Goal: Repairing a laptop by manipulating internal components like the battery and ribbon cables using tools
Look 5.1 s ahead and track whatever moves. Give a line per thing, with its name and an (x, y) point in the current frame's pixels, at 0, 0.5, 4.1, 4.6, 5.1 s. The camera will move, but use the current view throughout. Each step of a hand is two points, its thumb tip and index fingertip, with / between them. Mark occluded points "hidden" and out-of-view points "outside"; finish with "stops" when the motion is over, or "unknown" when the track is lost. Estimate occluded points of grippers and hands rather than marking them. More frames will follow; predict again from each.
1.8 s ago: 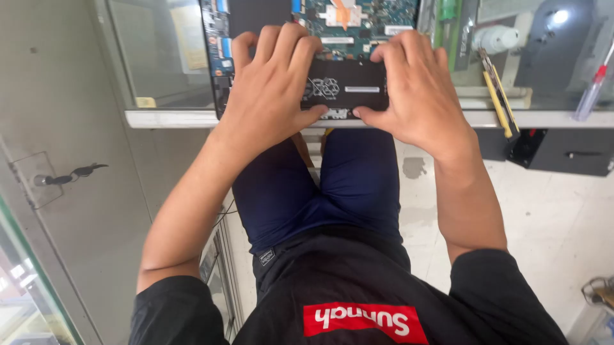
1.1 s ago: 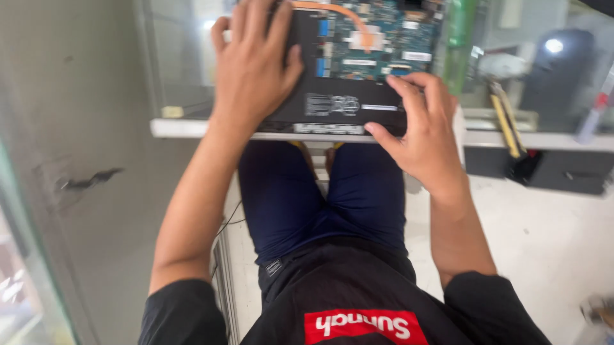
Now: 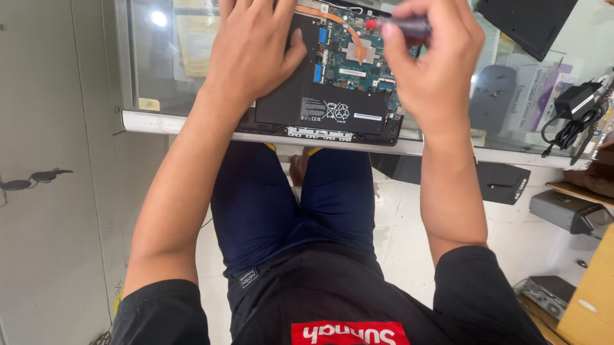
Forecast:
clear screwdriver with red collar: (389, 26) (351, 9) hidden hidden hidden
right hand: (396, 24)/(400, 21) (358, 7)/(365, 6) unknown

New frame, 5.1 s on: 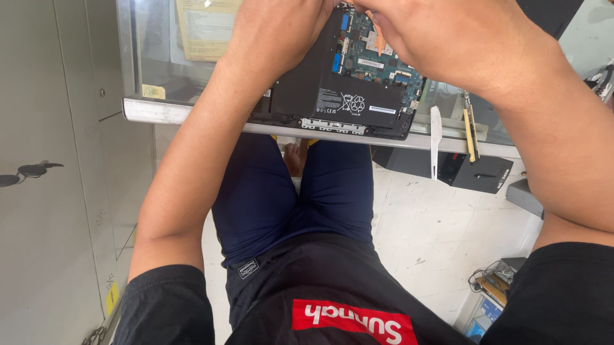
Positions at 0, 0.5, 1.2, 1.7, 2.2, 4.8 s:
black laptop with exposed internals: hidden hidden (343, 55) (366, 72) (345, 63) hidden
clear screwdriver with red collar: hidden (437, 24) (547, 139) (554, 141) (547, 147) (547, 147)

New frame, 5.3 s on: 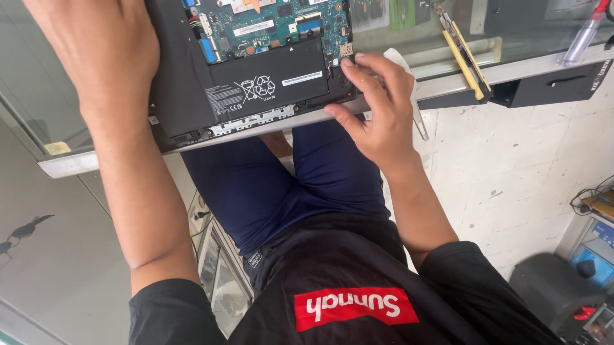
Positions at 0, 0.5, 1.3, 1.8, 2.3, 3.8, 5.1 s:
black laptop with exposed internals: (225, 43) (229, 48) (221, 25) (228, 29) (232, 38) (238, 7) outside
left hand: outside/(98, 5) outside/(89, 2) outside outside outside/(115, 8) (333, 51)/(296, 42) (321, 37)/(291, 53)
right hand: (324, 104)/(345, 66) (324, 108)/(346, 69) (305, 87)/(320, 35) (298, 71)/(323, 33) (319, 63)/(323, 32) (379, 47)/(381, 36) (354, 12)/outside

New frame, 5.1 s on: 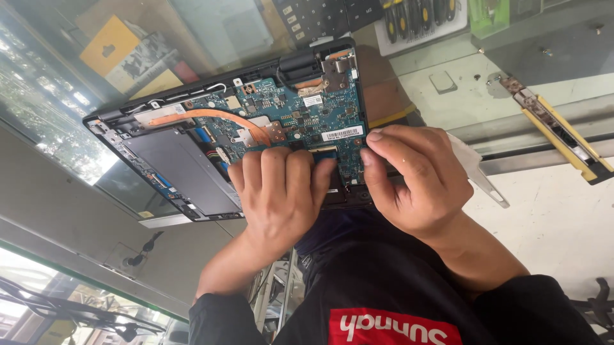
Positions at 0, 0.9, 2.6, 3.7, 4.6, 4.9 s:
black laptop with exposed internals: (240, 136) (233, 160) (202, 189) (214, 191) (225, 184) (229, 175)
left hand: (331, 162)/(302, 167) (316, 177)/(301, 161) (224, 209)/(177, 203) (195, 218)/(212, 212) (191, 219)/(207, 211) (191, 217)/(203, 212)
right hand: (370, 147)/(374, 137) (362, 151)/(360, 139) unknown

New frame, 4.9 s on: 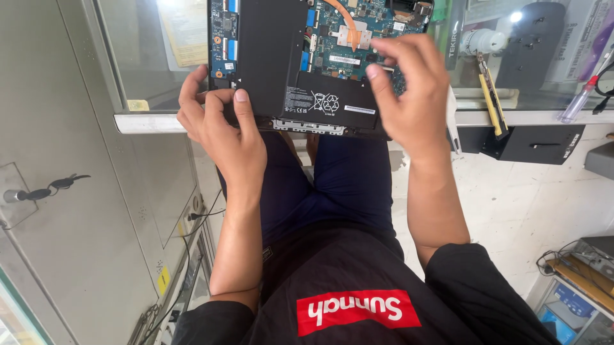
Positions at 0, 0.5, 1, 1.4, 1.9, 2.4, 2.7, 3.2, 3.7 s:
black laptop with exposed internals: (315, 53) (323, 42) (320, 51) (320, 58) (325, 51) (323, 49) (322, 51) (315, 46) (315, 41)
left hand: (237, 95)/(242, 102) (251, 78)/(244, 102) (240, 71)/(247, 100) (231, 74)/(241, 89) (239, 76)/(243, 94) (243, 70)/(241, 91) stops
right hand: (376, 62)/(376, 44) (360, 117)/(385, 80) (372, 103)/(385, 76) (391, 100)/(386, 80) (386, 98)/(384, 79) (318, 35)/(318, 32) (333, 30)/(324, 27) (323, 35)/(314, 27) (320, 34)/(316, 29)

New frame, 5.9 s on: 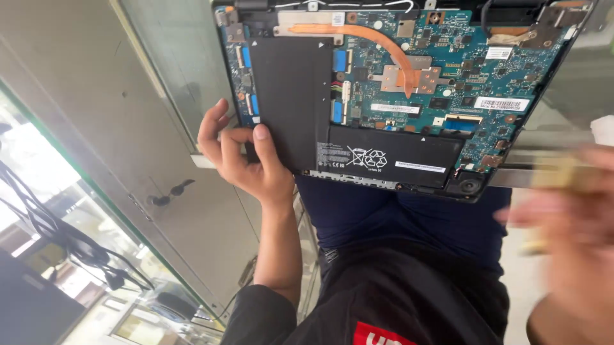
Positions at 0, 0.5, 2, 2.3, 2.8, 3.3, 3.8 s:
black laptop with exposed internals: (384, 101) (381, 99) (380, 91) (384, 84) (372, 76) (376, 83) (374, 85)
yellow utility knife: (555, 201) (370, 134) (385, 138) (481, 142) (533, 130) (594, 46) (583, 39)
left hand: (257, 128)/(260, 145) (250, 127)/(257, 142) (249, 122)/(251, 131) (300, 132)/(293, 134) (326, 76)/(331, 46) (313, 79)/(326, 73) (330, 106)/(305, 24)
right hand: (481, 192)/(524, 138) (372, 155)/(369, 114) (387, 152)/(390, 112) (467, 155)/(505, 101) (526, 130)/(584, 95) (555, 86)/outside (545, 95)/(613, 60)

